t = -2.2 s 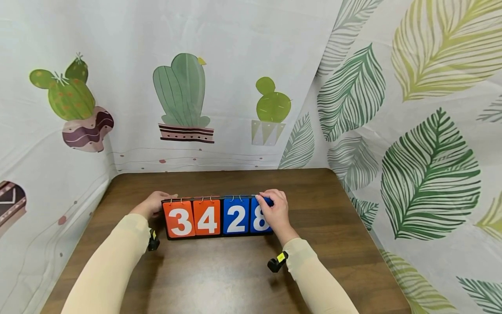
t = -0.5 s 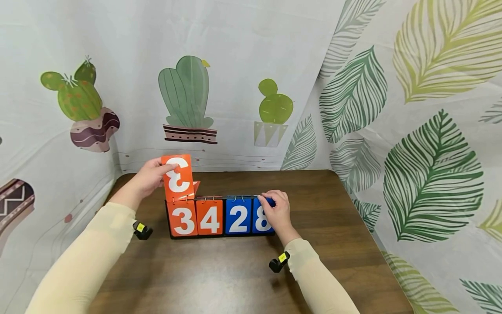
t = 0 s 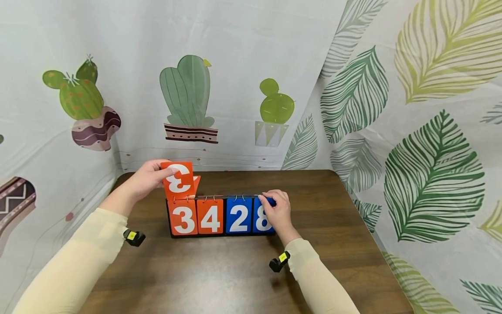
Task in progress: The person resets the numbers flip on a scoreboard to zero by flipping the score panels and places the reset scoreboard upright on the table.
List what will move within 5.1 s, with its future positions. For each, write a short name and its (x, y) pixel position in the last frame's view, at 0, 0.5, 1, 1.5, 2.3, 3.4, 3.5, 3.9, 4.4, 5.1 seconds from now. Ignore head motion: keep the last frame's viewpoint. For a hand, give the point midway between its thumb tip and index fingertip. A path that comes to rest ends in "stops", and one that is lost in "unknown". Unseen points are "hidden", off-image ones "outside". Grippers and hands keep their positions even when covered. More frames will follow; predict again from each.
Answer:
orange number 2 flip card: (178, 179) (179, 183) (179, 176) (177, 179) (175, 199) (182, 218) stops
left hand: (175, 170) (176, 179) (178, 182) (178, 181) (173, 202) (182, 234) (182, 235) (183, 235) (187, 229) (174, 181)

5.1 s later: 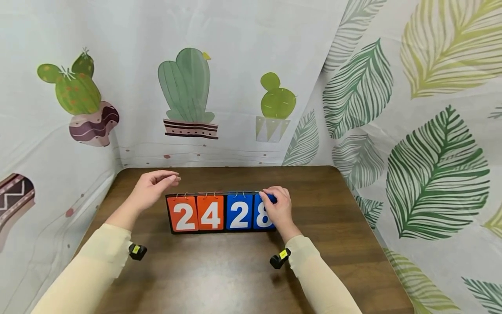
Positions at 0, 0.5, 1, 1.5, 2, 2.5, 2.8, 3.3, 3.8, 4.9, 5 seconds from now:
orange number 1 flip card: hidden hidden hidden hidden (183, 187) (184, 180) (184, 176) (182, 172) (178, 176) (177, 197) (177, 200)
left hand: (174, 177) (179, 189) (177, 196) (179, 193) (172, 177) (170, 163) (167, 157) (169, 155) (170, 162) (173, 202) (174, 205)

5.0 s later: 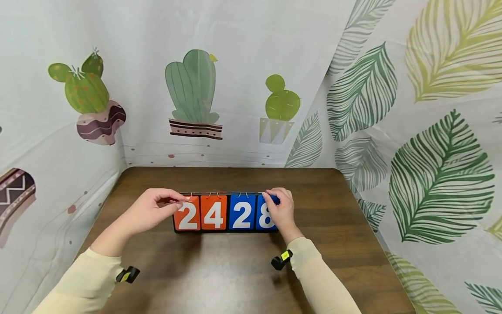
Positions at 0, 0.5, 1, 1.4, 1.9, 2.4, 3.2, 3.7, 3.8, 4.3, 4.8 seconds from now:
orange number 1 flip card: (182, 199) (183, 206) (183, 215) stops
left hand: (179, 203) (184, 217) (186, 230) (188, 234) (191, 235) (194, 231) (159, 190) (171, 181) (175, 183) (180, 194) (182, 195)

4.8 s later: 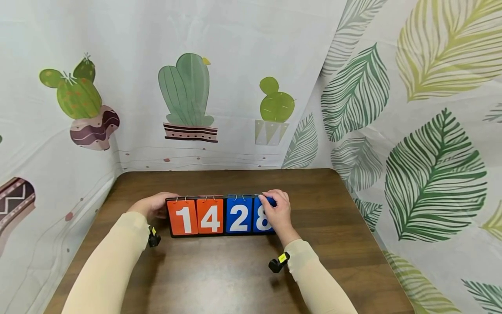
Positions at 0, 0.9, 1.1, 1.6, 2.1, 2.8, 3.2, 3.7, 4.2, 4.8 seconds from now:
orange number 0 flip card: hidden (184, 191) (184, 187) (184, 180) (181, 175) (176, 184) (176, 201) (180, 215) stops
left hand: (178, 199) (173, 180) (171, 174) (166, 162) (167, 157) (171, 175) (169, 202) (174, 232) (180, 239) (182, 235)

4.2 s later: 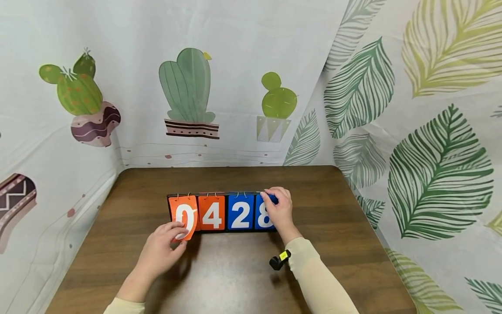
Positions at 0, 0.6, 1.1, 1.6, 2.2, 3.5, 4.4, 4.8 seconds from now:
orange number 3 flip card: hidden hidden hidden hidden hidden hidden (214, 187) (216, 177)
left hand: (182, 236) (184, 232) (185, 230) (186, 222) (190, 178) (217, 186) (212, 174) (209, 161)

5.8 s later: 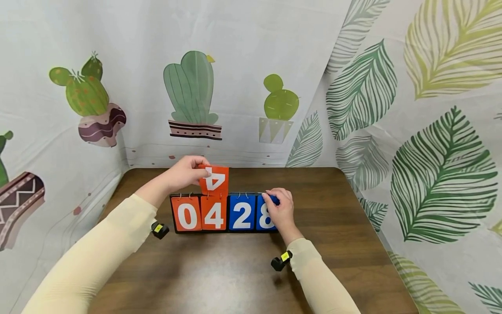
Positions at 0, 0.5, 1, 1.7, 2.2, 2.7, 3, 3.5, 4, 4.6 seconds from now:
orange number 3 flip card: (215, 180) (214, 179) (213, 172) (213, 188) (210, 207) (213, 217) (212, 219) (213, 216) stops
left hand: (206, 173) (205, 179) (199, 181) (207, 192) (208, 212) (210, 232) (208, 235) (207, 232) (208, 228) (211, 205)

